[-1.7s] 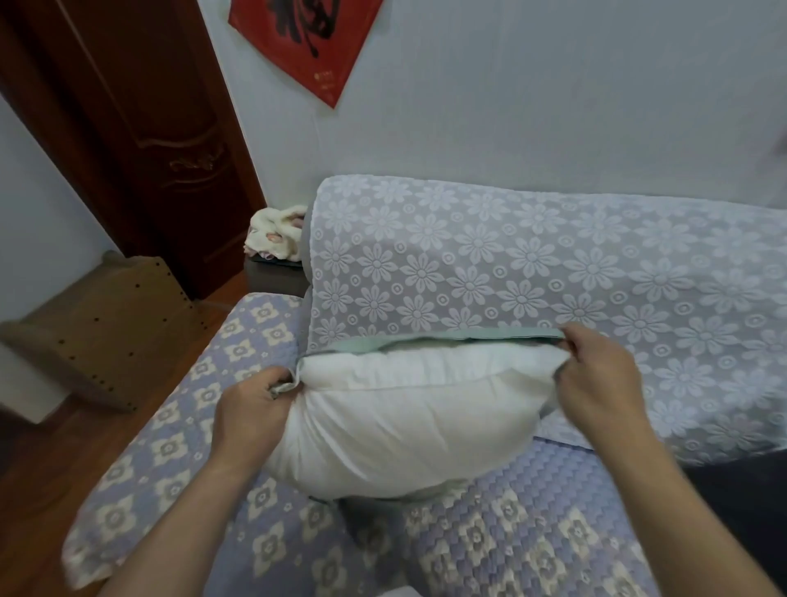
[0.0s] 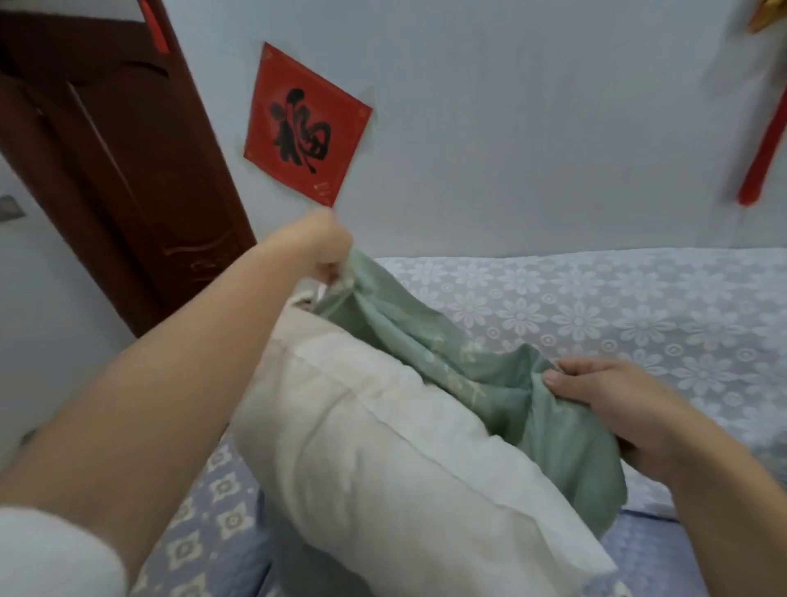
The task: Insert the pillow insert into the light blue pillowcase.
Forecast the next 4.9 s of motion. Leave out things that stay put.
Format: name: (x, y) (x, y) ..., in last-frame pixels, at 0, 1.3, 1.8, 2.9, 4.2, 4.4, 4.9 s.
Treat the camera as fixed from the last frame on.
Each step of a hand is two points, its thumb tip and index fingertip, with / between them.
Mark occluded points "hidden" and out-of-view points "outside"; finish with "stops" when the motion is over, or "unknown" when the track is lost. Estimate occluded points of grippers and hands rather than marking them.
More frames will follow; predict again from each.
white pillow insert: (400, 474) (586, 576) (589, 586) (579, 586) outside outside outside
light blue-green printed pillowcase: (504, 394) outside (479, 596) (480, 548) (481, 555) (472, 574) (429, 545)
left hand: (349, 261)/(340, 268) (510, 523)/(506, 519) (517, 516)/(515, 516) (518, 485)/(521, 491) (576, 522)/(572, 530) (564, 519)/(573, 506) outside
right hand: (540, 387)/(527, 405) outside outside (555, 510)/(573, 503) (528, 596)/(532, 585) (523, 582)/(529, 578) outside

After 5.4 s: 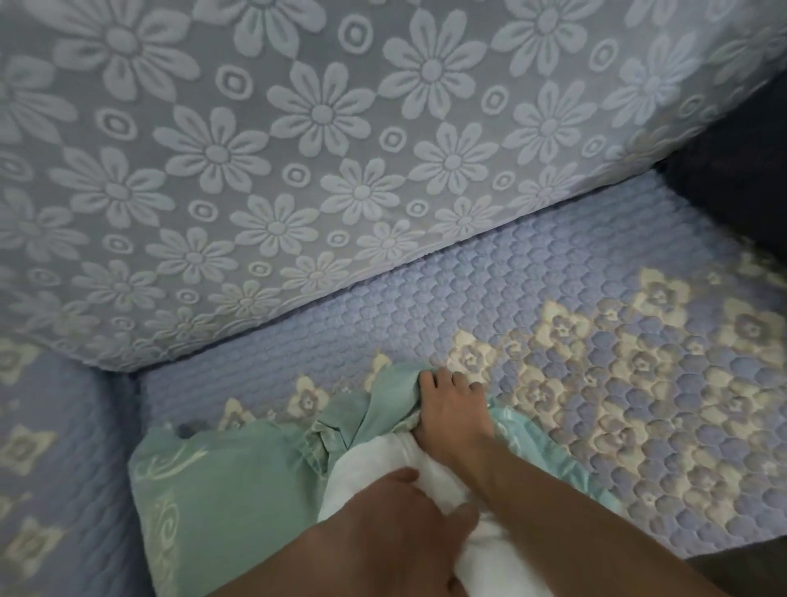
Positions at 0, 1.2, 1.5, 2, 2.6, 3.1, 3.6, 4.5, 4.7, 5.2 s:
white pillow insert: (424, 492) (358, 561) (330, 569) outside hidden outside outside outside outside outside
light blue-green printed pillowcase: (264, 486) (247, 455) (262, 439) outside outside outside outside outside outside outside
left hand: outside outside/(379, 586) outside/(400, 548) outside/(102, 572) unknown
right hand: (414, 417)/(430, 386) (423, 472)/(413, 444) (441, 431)/(441, 404) (423, 541)/(400, 517) outside outside outside outside outside outside

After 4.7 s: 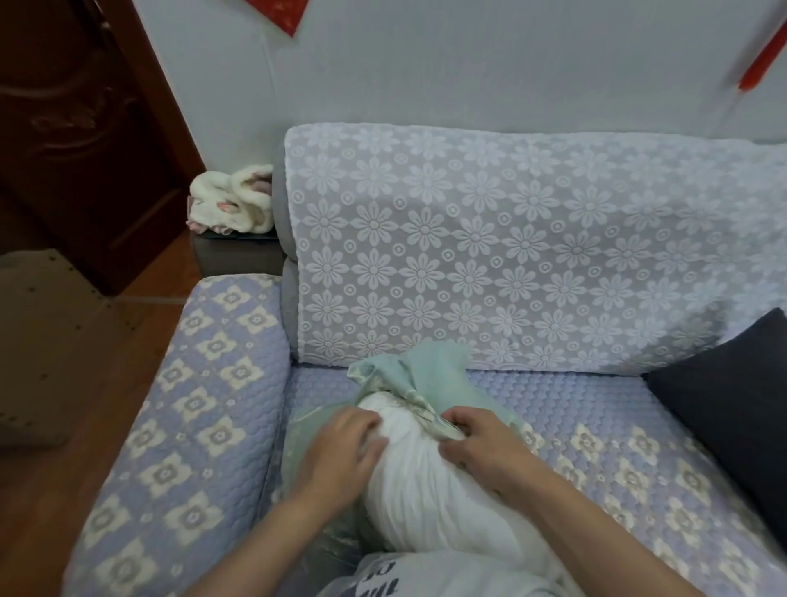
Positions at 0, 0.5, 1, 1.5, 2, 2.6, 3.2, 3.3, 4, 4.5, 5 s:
white pillow insert: (424, 492) (476, 515) (437, 507) (407, 481) (422, 375) (424, 400) (442, 467) (418, 467) (394, 443) (377, 429) (373, 411)
light blue-green printed pillowcase: (393, 379) (362, 434) (408, 372) (380, 363) (379, 467) (368, 302) (347, 466) (328, 477) (339, 361) (323, 349) (361, 323)
left hand: (383, 437)/(377, 422) (462, 464)/(440, 411) (423, 414)/(427, 417) (431, 421)/(419, 426) (402, 308)/(415, 300) (380, 348)/(380, 326) (437, 409)/(449, 405) (420, 400)/(433, 384) (411, 387)/(432, 376) (392, 369)/(408, 354) (382, 369)/(392, 354)
right hand: (447, 452)/(436, 440) (465, 462)/(449, 447) (458, 484)/(448, 437) (464, 487)/(454, 445) (494, 376)/(504, 354) (483, 352)/(472, 345) (457, 488)/(456, 417) (446, 514)/(435, 445) (413, 422)/(414, 384) (406, 415)/(402, 374) (404, 433)/(390, 397)

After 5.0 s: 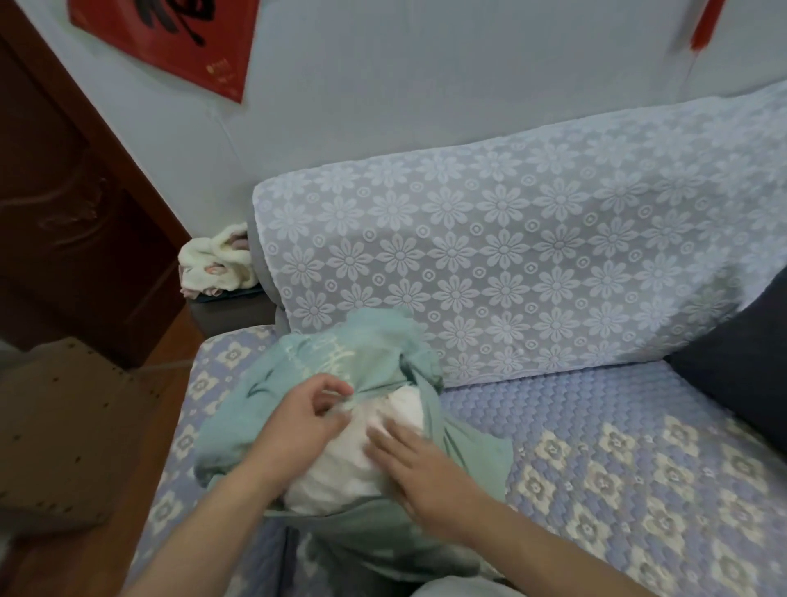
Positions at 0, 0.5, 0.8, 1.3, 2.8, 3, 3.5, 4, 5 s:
white pillow insert: (350, 458) (409, 475) (356, 449) (453, 457) (463, 501) (497, 489) (437, 440) (516, 446) (557, 431)
light blue-green printed pillowcase: (326, 369) (301, 413) (349, 378) (398, 366) (354, 412) (375, 406) (428, 456) (507, 421) (560, 470)
left hand: (349, 414)/(355, 398) (384, 424)/(378, 376) (409, 500)/(416, 467) (435, 454)/(439, 445) (442, 419)/(450, 419) (460, 433)/(471, 440) (407, 396)/(407, 379) (474, 408)/(480, 393) (478, 448)/(470, 439)
right hand: (391, 473)/(371, 437) (410, 377)/(415, 353) (420, 380)/(402, 338) (475, 407)/(449, 377) (458, 389)/(457, 351) (516, 341)/(510, 320) (462, 391)/(452, 400) (572, 436)/(558, 427) (690, 453)/(662, 425)

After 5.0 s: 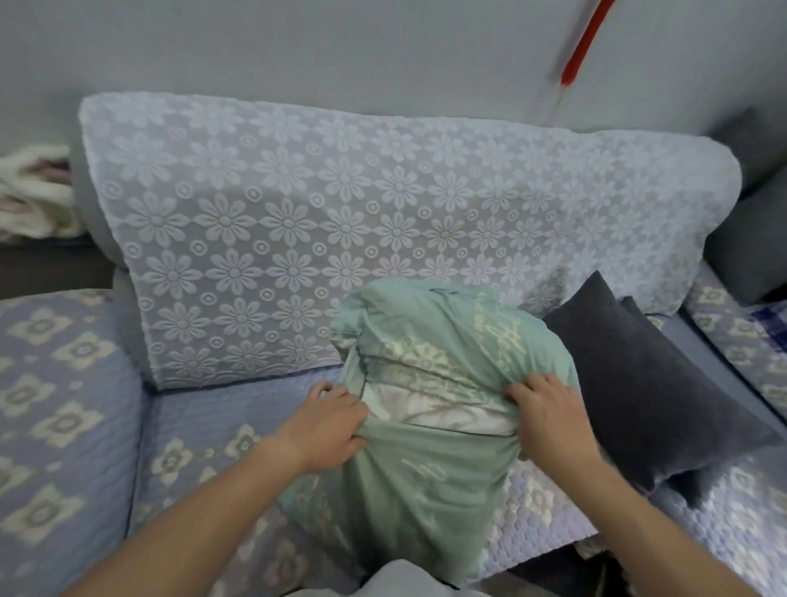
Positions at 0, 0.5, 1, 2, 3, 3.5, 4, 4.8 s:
white pillow insert: (437, 414) (416, 379) (439, 459) hidden (407, 452) hidden hidden hidden
light blue-green printed pillowcase: (437, 449) (350, 398) (376, 458) (382, 447) (376, 444) (373, 447) (372, 450) (507, 357)
left hand: (364, 434)/(356, 426) (478, 421)/(482, 426) (431, 510)/(427, 517) (452, 508)/(453, 500) (427, 496)/(413, 486) (464, 510)/(444, 496) (466, 540)/(473, 551) (460, 279)/(470, 283)
right hand: (534, 426)/(517, 404) (492, 444)/(485, 433) (471, 465)/(464, 466) (402, 439)/(389, 438) (417, 421)/(410, 419) (419, 458)/(413, 422) (469, 453)/(475, 470) (547, 319)/(566, 327)

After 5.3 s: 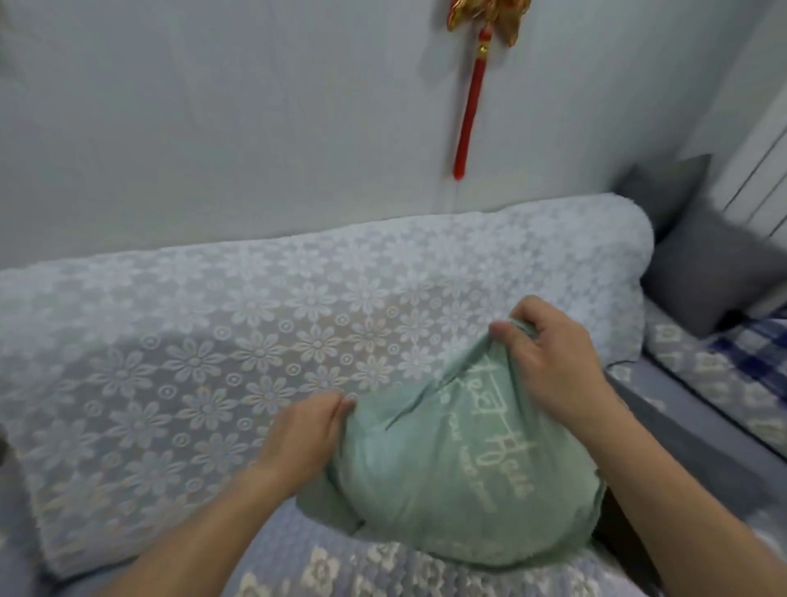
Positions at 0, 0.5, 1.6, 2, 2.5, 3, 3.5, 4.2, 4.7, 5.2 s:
white pillow insert: hidden hidden (449, 550) (444, 558) (438, 567) hidden hidden hidden hidden hidden
light blue-green printed pillowcase: (455, 468) (413, 426) (422, 580) (428, 571) (414, 579) (401, 545) (408, 570) (407, 579) (426, 548) (398, 579)
left hand: (349, 391)/(329, 415) (277, 269)/(259, 312) (429, 541)/(442, 537) (433, 524)/(438, 518) (416, 524)/(415, 516) (374, 577)/(407, 562) (406, 527)/(412, 522) (396, 538)/(394, 544) (437, 506)/(427, 505) outside
right hand: (495, 319)/(517, 338) (520, 313)/(545, 339) (455, 593)/(451, 585) outside (450, 595)/(469, 585) outside outside outside outside outside

